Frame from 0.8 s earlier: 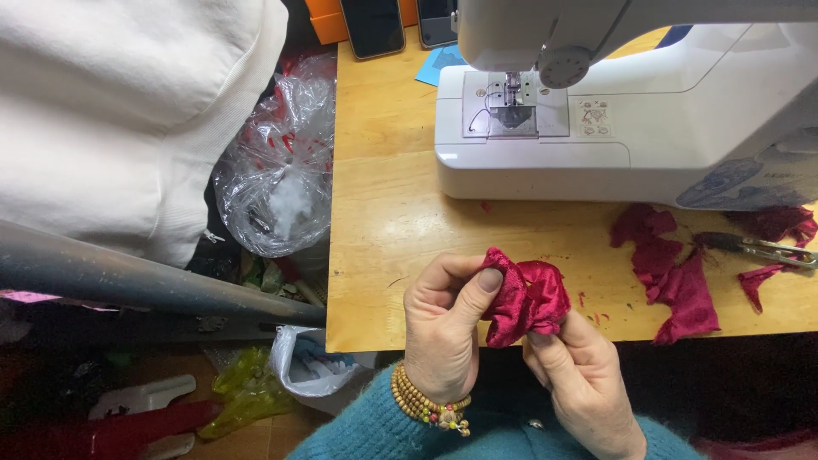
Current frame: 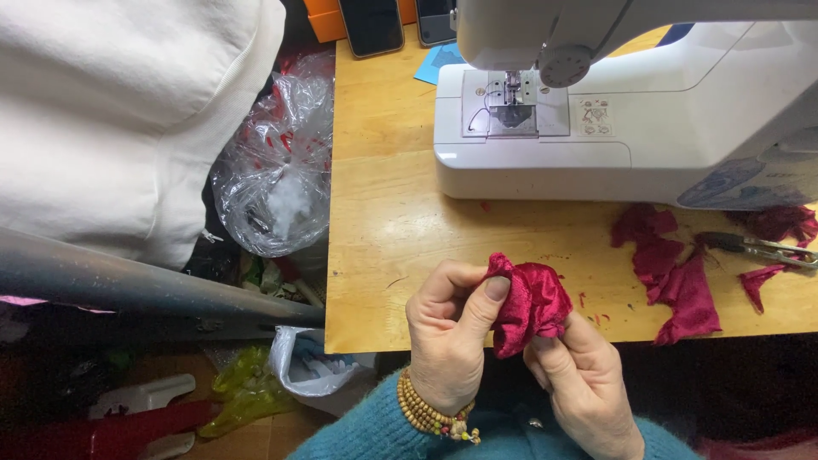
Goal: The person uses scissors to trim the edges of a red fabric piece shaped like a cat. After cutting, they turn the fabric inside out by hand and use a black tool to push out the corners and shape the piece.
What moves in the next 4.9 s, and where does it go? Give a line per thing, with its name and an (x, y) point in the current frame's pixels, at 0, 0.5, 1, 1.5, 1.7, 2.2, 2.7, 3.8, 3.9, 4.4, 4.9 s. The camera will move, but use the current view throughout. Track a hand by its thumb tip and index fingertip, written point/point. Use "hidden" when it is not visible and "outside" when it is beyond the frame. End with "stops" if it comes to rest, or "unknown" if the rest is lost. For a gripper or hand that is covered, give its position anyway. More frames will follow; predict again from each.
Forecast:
red velvet sewn fabric piece: (528, 303) (518, 296) (528, 303) (529, 299) (535, 301) (520, 306) (525, 308) (518, 308) (517, 308) (510, 305) (520, 306)
left hand: (504, 282)/(498, 286) (482, 267)/(483, 279) (504, 286)/(492, 302) (492, 271)/(495, 260) (507, 281)/(506, 272) (501, 277)/(494, 266) (525, 296)/(518, 291) (504, 289)/(502, 281) (511, 295)/(506, 280) (505, 288)/(499, 284) (514, 293)/(503, 294)
right hand: (536, 335)/(517, 297) (535, 337)/(512, 323) (540, 340)/(519, 309) (544, 337)/(521, 304) (544, 338)/(523, 306) (550, 341)/(520, 318) (552, 337)/(525, 295) (543, 340)/(515, 319) (542, 340)/(514, 312) (538, 337)/(508, 311) (544, 332)/(514, 310)

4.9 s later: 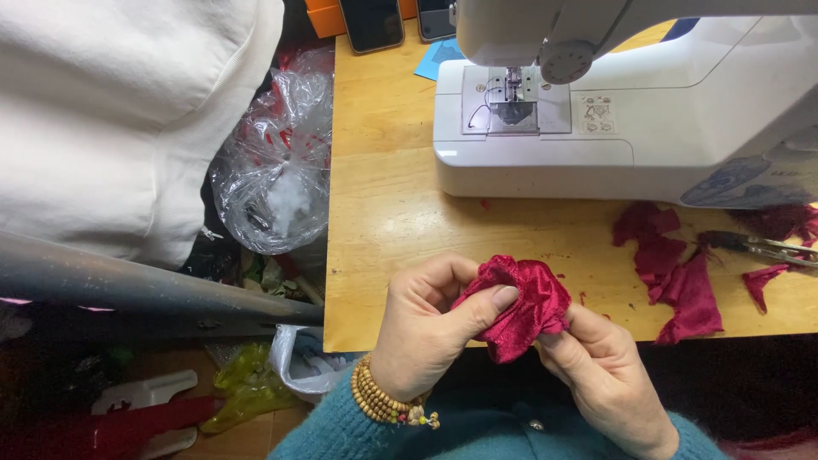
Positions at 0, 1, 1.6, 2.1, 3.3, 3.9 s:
red velvet sewn fabric piece: (519, 305) (513, 309) (528, 319) (521, 319) (517, 408) (464, 328)
left hand: (512, 293)/(501, 294) (511, 287)/(495, 299) (510, 299)/(506, 312) (512, 302)/(505, 316) (519, 422)/(528, 396) (436, 305)/(445, 307)
right hand: (544, 332)/(514, 309) (533, 335)/(505, 301) (557, 343)/(527, 310) (540, 345)/(512, 313) (538, 434)/(508, 391) (485, 355)/(468, 322)

